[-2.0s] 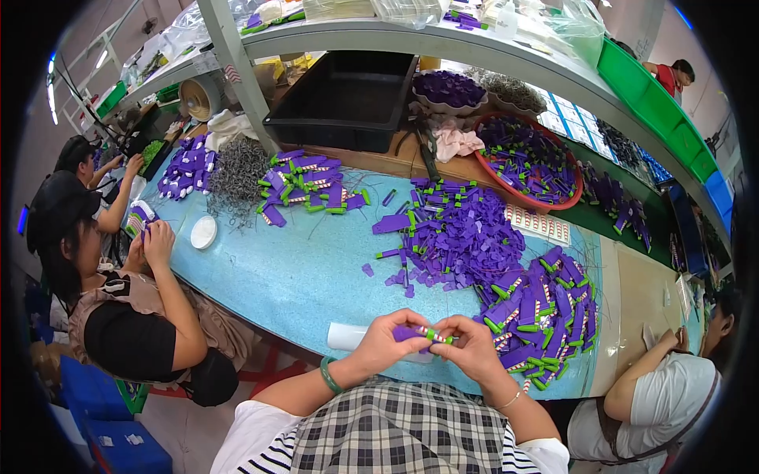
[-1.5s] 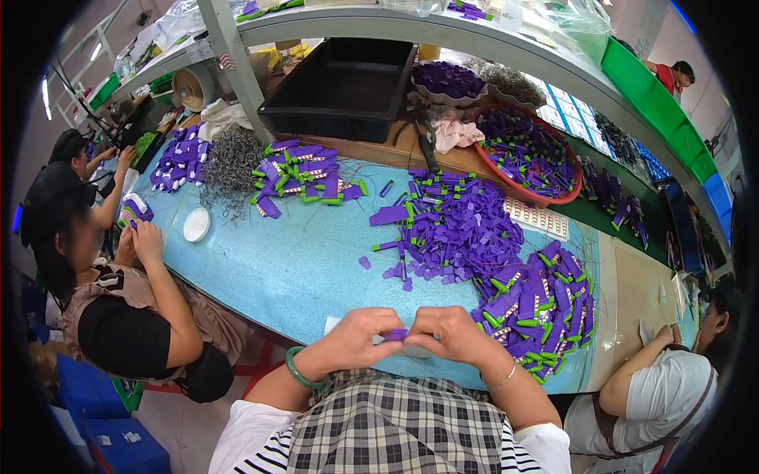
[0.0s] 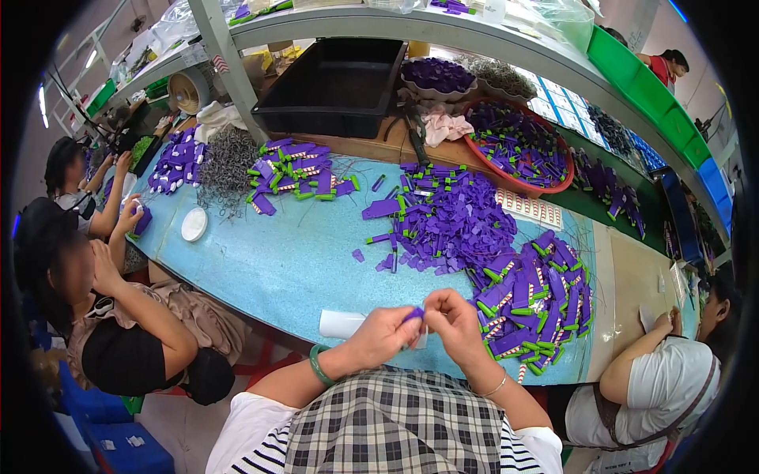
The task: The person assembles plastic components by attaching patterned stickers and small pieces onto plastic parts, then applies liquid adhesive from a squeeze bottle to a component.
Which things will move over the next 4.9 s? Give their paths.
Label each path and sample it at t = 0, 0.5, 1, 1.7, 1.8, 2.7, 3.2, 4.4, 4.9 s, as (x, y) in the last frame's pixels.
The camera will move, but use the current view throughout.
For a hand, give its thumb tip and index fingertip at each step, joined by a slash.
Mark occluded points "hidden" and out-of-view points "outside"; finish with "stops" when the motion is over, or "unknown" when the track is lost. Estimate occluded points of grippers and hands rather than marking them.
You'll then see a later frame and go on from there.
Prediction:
purple plastic part with green end: (414, 316) (411, 284) hidden hidden hidden hidden hidden hidden hidden
purple plastic part with green end: (383, 209) (383, 209) (384, 205) (350, 247) (363, 256) (384, 273) (371, 280) (386, 318) (372, 313)
empty white backing sheet: (359, 327) (359, 327) (359, 327) (445, 340) (485, 380) hidden hidden hidden hidden
red-patterned sticker sheet: (529, 209) (529, 209) (529, 209) (529, 209) (529, 209) (529, 209) (525, 204) (460, 325) (428, 316)
left hand: (418, 323)/(417, 331) (416, 279)/(427, 280) (370, 219)/(372, 212) (359, 250)/(348, 218) (360, 250)/(361, 235) (384, 277)/(390, 271) (377, 287)/(382, 281) (407, 321)/(405, 316) (397, 318)/(393, 318)
right hand: (420, 320)/(425, 301) (467, 301)/(485, 254) (553, 284)/(564, 263) (463, 360)/(455, 351) (489, 394)/(479, 388) (551, 244)/(548, 236) (545, 219)/(542, 213) (411, 323)/(417, 317) (428, 325)/(440, 324)

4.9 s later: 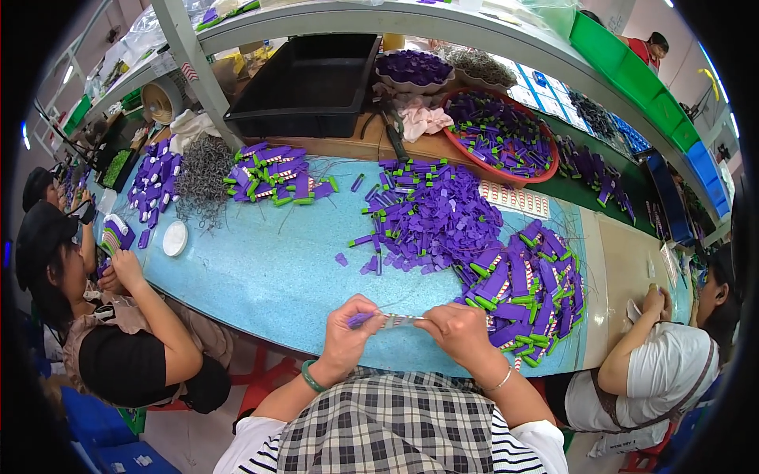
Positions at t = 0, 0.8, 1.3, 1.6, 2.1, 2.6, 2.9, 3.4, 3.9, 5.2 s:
purple plastic part with green end: (359, 320) (356, 322) (354, 321) (356, 321) (368, 315) (380, 300) (387, 303) (390, 307) (394, 314) (390, 325)
red-patterned sticker sheet: (417, 321) (424, 335) (417, 334) (430, 335) (402, 330) stops
left hand: (385, 322)/(382, 322) (372, 322)/(377, 328) (372, 321)/(377, 327) (374, 323)/(377, 329) (384, 320)/(383, 317) (384, 309)/(386, 288) (388, 317)/(398, 296) (391, 327)/(400, 297) (405, 332)/(412, 312) (387, 328)/(386, 329)
right hand: (418, 326)/(430, 325) (384, 329)/(386, 322) (385, 328)/(389, 318) (382, 332)/(386, 326) (403, 316)/(403, 308) (402, 317)/(407, 315) (400, 316)/(407, 315) (401, 321)/(409, 320) (408, 322)/(419, 326) (409, 310)/(402, 306)

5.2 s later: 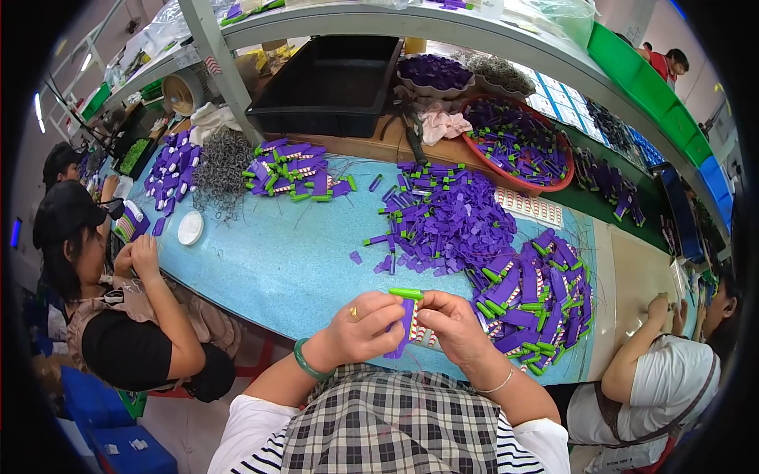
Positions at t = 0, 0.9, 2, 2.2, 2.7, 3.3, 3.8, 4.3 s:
purple plastic part with green end: (401, 324) (408, 309) (440, 309) (414, 315) (432, 300) (429, 335) (401, 314) (378, 324)
red and white patterned sticker: (414, 320) (422, 308) (451, 304) (427, 308) (444, 299) (434, 325) (410, 310) hidden
small green-tipped purple piece: (376, 239) (376, 239) (384, 246) (390, 261) (407, 307) (406, 328) (423, 319) hidden
left hand: (397, 326)/(397, 327) (403, 319)/(404, 311) (376, 256)/(377, 248) (411, 316)/(418, 312) (405, 316)/(409, 302) (404, 335)/(410, 325) (407, 323)/(411, 312) (383, 335)/(384, 329)
right hand: (420, 309)/(414, 306) (440, 326)/(437, 325) (441, 322)/(438, 292) (427, 326)/(419, 303) (435, 315)/(428, 294) (443, 345)/(429, 325) (415, 333)/(418, 299) (400, 324)/(405, 318)

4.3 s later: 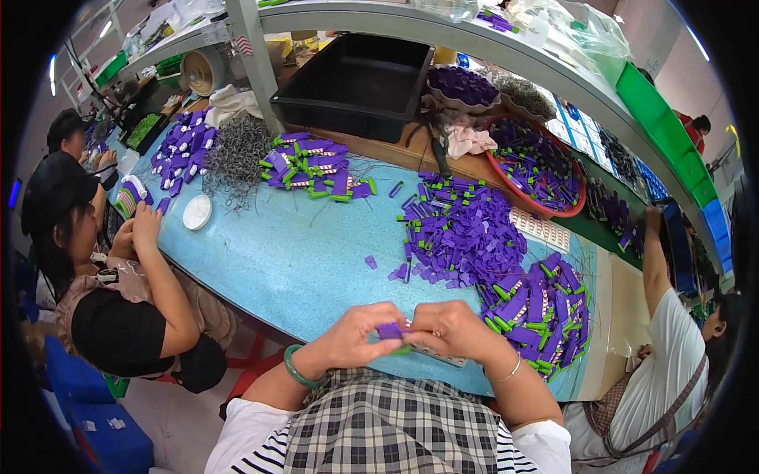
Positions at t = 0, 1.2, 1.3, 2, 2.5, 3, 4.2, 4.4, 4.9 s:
purple plastic part with green end: (391, 332) (392, 310) (393, 308) (421, 327) (374, 301) (296, 274) (486, 331) (445, 339) (360, 286)
red-patterned sticker sheet: (432, 350) (432, 350) (432, 350) (432, 350) (432, 350) (433, 276) (487, 200) stops
small flat purple cap: hidden (413, 311) (416, 312) (431, 322) hidden hidden hidden hidden hidden
pile of stickered purple and green parts: (535, 313) (535, 313) (535, 313) (535, 313) (535, 313) (535, 313) (535, 322) (517, 323) (477, 315)
left hand: (396, 343)/(397, 337) (400, 301)/(407, 302) (402, 303)/(408, 301) (429, 338)/(427, 330) (375, 287)/(386, 297) (298, 257)/(303, 254) (499, 344)/(511, 339) (464, 351)/(476, 346) (378, 287)/(388, 284)
right hand: (413, 333)/(419, 327) (419, 308)/(418, 305) (422, 308)/(422, 304) (433, 324)/(439, 319) (438, 318)/(453, 294) (449, 285)/(440, 271) (504, 368)/(537, 327) (475, 379)/(503, 338) (423, 331)/(444, 296)

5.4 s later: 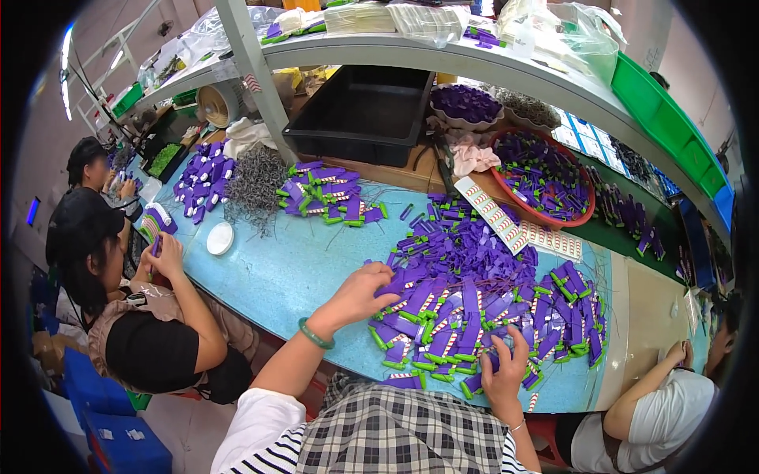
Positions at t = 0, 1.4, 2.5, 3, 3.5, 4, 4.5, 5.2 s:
small stack of purple and green parts: hidden (403, 379) (331, 301) (345, 282) (341, 282) (419, 338) (430, 339) (359, 287)
left hand: (393, 295)/(388, 283) (403, 394)/(404, 380) (333, 312)/(337, 295) (341, 299)/(331, 279) (338, 297)/(329, 288) (429, 357)/(433, 331) (438, 359)/(445, 353) (372, 295)/(372, 282)
right hand: (483, 357)/(494, 339) (474, 359)/(478, 348) (481, 352)/(483, 346) (477, 355)/(479, 348) (489, 359)/(495, 344) (431, 310)/(419, 289) (441, 307)/(428, 288) (522, 168)/(519, 159)

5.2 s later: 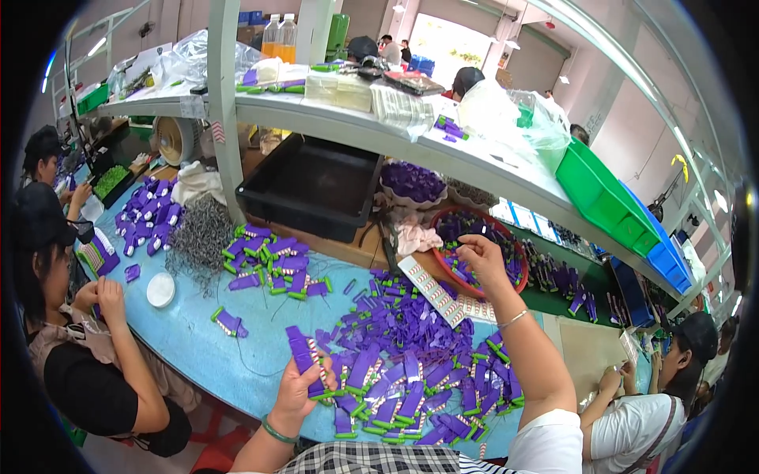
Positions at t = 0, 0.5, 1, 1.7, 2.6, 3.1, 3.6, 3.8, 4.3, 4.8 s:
small stack of purple and green parts: (307, 361) (306, 368) (307, 375) (392, 398) (398, 399) stops
white glue squeeze bottle: hidden hidden (499, 129) (453, 419) (445, 419) (445, 421) (446, 420) (447, 422) (442, 425) (442, 425)
left hand: (320, 369)/(319, 357) (316, 379)/(318, 364) (327, 387)/(329, 385) (406, 411)/(409, 404) (409, 414)/(412, 406) (410, 417)/(413, 408) (409, 418)/(413, 409) (410, 417)/(414, 407) (411, 413)/(409, 404) (409, 414)/(408, 403)
right hand: (462, 250)/(460, 241) (493, 146)/(502, 132) (489, 134)/(502, 124) (445, 420)/(461, 411) (451, 428)/(450, 416) (454, 428)/(450, 418) (455, 427)/(450, 417) (452, 428)/(451, 422) (447, 430)/(446, 424) (445, 430)/(444, 424)

